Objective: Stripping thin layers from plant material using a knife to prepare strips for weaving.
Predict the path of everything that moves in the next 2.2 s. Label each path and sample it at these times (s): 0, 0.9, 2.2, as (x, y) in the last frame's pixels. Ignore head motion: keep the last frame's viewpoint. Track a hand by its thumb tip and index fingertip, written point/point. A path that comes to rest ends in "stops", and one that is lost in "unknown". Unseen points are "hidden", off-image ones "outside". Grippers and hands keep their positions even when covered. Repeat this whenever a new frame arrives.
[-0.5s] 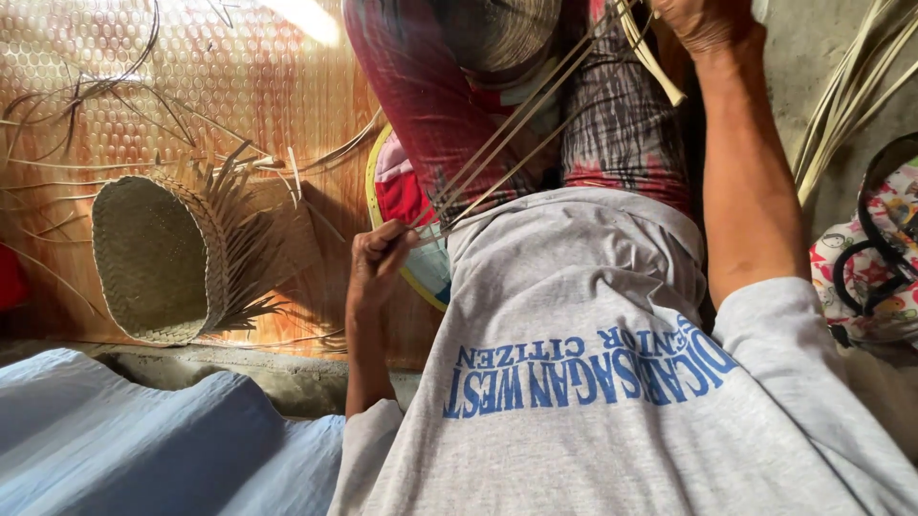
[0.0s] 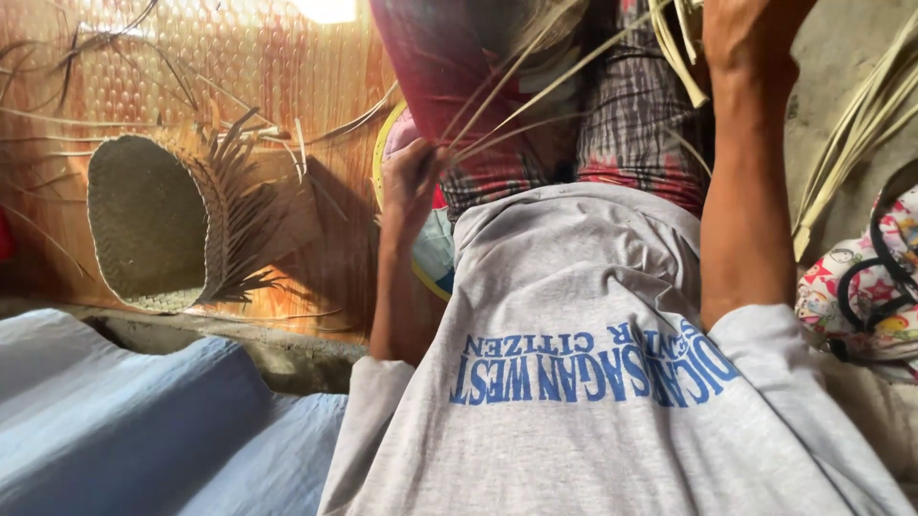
knife with yellow-green handle: hidden (471, 54) (514, 95)
thin pale plant strips: (509, 97) (576, 54) (518, 155)
left hand: (447, 154)/(440, 166) (505, 157)/(495, 179) (502, 166)/(496, 169)

